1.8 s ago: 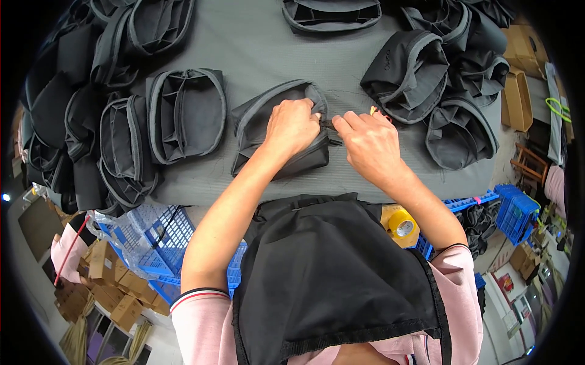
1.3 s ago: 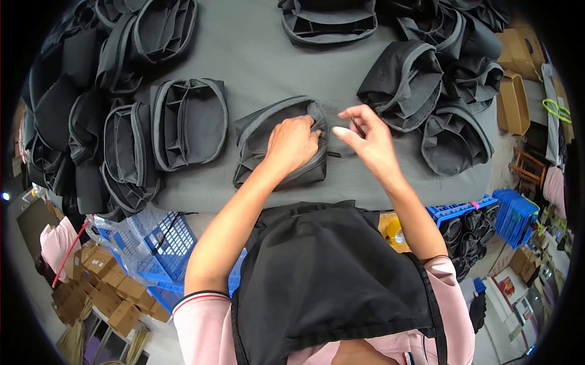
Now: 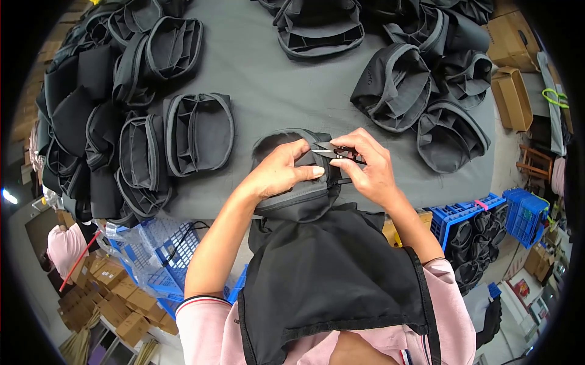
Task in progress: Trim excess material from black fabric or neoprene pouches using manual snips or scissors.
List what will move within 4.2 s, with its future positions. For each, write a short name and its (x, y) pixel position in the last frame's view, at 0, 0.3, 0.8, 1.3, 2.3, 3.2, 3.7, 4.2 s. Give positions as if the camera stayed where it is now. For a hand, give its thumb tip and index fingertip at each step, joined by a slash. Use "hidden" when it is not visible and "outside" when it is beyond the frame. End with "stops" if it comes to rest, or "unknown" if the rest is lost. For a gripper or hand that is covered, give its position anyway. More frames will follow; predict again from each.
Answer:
metal thread snips with orange cord: (338, 153) (339, 157) (343, 165) (339, 182) (389, 161) outside outside (328, 124)
black fabric pouch with gray trim: (294, 175) (295, 180) (295, 180) (296, 181) (60, 111) hidden hidden hidden
black fabric pouch with gray trim: hidden hidden hidden hidden outside outside hidden (255, 150)
left hand: (322, 173)/(321, 158) (324, 179)/(318, 167) (320, 167)/(316, 161) (313, 157)/(317, 152) (36, 142)/(43, 117) (350, 63)/(350, 53) (341, 27)/outside (305, 148)/(288, 151)
right hand: (339, 160)/(339, 143) (342, 164)/(340, 148) (343, 171)/(347, 159) (337, 191)/(339, 174) (374, 156)/(375, 150) outside unknown

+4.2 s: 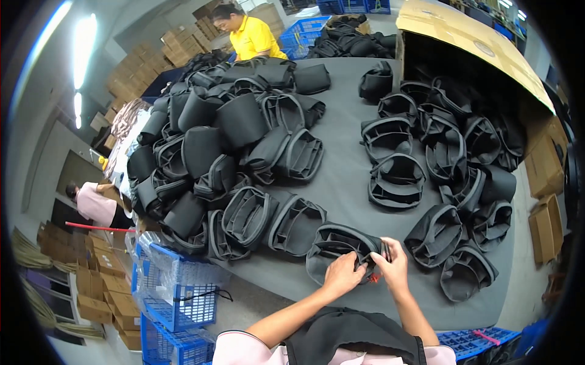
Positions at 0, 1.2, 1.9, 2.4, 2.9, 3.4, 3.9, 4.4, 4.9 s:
metal thread snips with orange cord: (386, 253) (378, 284) (382, 282) (370, 291) (379, 284) (373, 299) (382, 297) (378, 299) (369, 303)
black fabric pouch with gray trim: (342, 253) (338, 262) (342, 261) (343, 259) (352, 256) (347, 280) stops
left hand: (366, 265)/(354, 264) (359, 271)/(350, 268) (359, 274)/(351, 268) (363, 268)/(352, 263) (361, 277)/(362, 268) (347, 307)/(348, 302) (359, 303)/(361, 292) (359, 307)/(359, 295) (354, 308)/(355, 300)
right hand: (373, 254)/(382, 243) (372, 288)/(377, 279) (378, 285)/(380, 278) (369, 295)/(371, 286) (366, 284)/(369, 274) (365, 301)/(366, 296) (379, 299)/(385, 288) (376, 302)/(378, 292) (374, 306)/(374, 296)

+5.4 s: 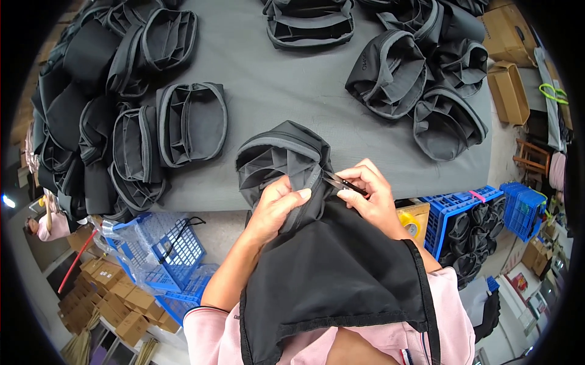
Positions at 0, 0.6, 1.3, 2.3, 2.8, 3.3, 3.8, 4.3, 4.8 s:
metal thread snips with orange cord: (344, 183) (353, 173) (325, 117) (343, 158) (343, 158) (341, 156) (346, 159) (343, 156) (352, 158)
black fabric pouch with gray trim: (284, 172) (268, 166) (278, 150) (281, 146) stops
left hand: (307, 190)/(313, 185) (268, 150)/(283, 143) (323, 138)/(309, 141) (321, 129)/(307, 136) stops
right hand: (342, 194)/(339, 180) (338, 182)/(345, 164) (314, 126)/(314, 127) (343, 161)/(343, 146) (345, 162)/(344, 147) (346, 164)/(345, 149) (345, 162)/(346, 147) (341, 160)/(343, 145) (347, 161)/(349, 148)

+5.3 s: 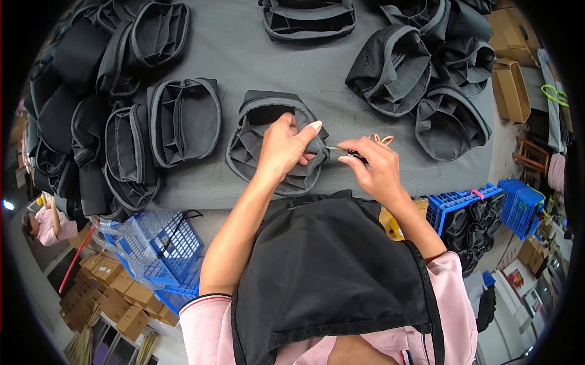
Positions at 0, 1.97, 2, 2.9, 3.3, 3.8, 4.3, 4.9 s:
metal thread snips with orange cord: (352, 153) (360, 158) (360, 161) (338, 125) (346, 122) (350, 130) (349, 119) (335, 98)
black fabric pouch with gray trim: (277, 142) (280, 148) (280, 147) (276, 117) (274, 119) (274, 124) (275, 122) (285, 120)
left hand: (319, 124)/(304, 133) (316, 133)/(301, 139) (316, 132)/(300, 140) (305, 126)/(297, 121) (311, 121)/(300, 117) (311, 118)/(302, 117) (316, 116)/(303, 110) (325, 124)/(320, 113)
right hand: (343, 159)/(344, 148) (346, 158)/(349, 152) (345, 159)/(349, 152) (321, 133)/(328, 130) (325, 130)/(327, 122) (343, 132)/(343, 122) (333, 117)/(338, 114) (330, 98)/(337, 95)

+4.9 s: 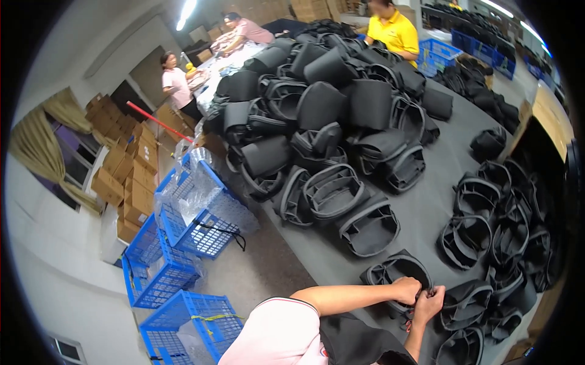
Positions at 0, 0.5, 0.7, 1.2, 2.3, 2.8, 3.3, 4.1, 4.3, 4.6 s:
metal thread snips with orange cord: (430, 294) (441, 300) (439, 303) (431, 317) (422, 318) (424, 321) (419, 319) (424, 319) (427, 317) (414, 326)
black fabric pouch with gray trim: (397, 281) (401, 279) (398, 281) (400, 294) (402, 303) (402, 304) (403, 303) (405, 305) (407, 305) (408, 301)
left hand: (411, 302)/(414, 294) (417, 302)/(419, 295) (417, 306)/(418, 295) (412, 309)/(417, 299) (408, 323)/(410, 315) (407, 326)/(410, 317) (406, 326)/(407, 317) (408, 323)/(413, 315) (416, 311)/(418, 308) (420, 300)/(422, 297)
right hand: (428, 292)/(433, 293) (434, 298)/(437, 297) (434, 301)/(435, 299) (426, 308)/(431, 302) (417, 323)/(427, 314) (420, 326)/(429, 318) (415, 323)/(425, 318) (419, 321)/(429, 316) (423, 318)/(432, 313) (410, 328)/(420, 321)

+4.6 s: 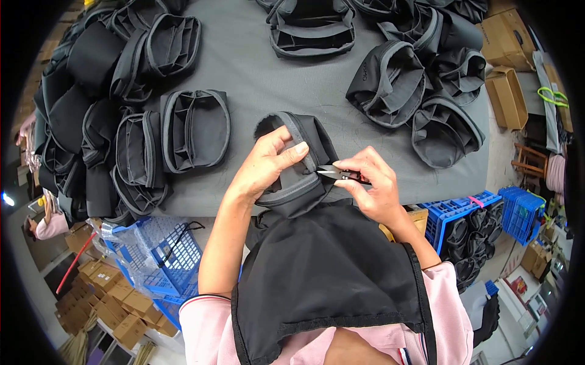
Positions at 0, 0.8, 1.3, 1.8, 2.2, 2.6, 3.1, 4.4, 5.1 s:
metal thread snips with orange cord: (341, 174) (351, 183) (364, 166) (392, 124) (380, 86) (395, 121) (359, 161) (335, 163) (330, 162)
black fabric pouch with gray trim: (387, 83) (387, 83) (387, 83) (387, 83) (386, 78) (360, 97) (275, 138) (266, 151) (267, 152)
left hand: (309, 146)/(314, 134) (312, 141)/(327, 132) unknown
right hand: (340, 180)/(341, 164) (350, 184)/(352, 175) (350, 170)/(354, 151) (391, 112)/(384, 115) (370, 79)/(373, 51) (388, 118)/(392, 82) (337, 161)/(339, 148) (331, 166)/(333, 155) (336, 168)/(335, 157)

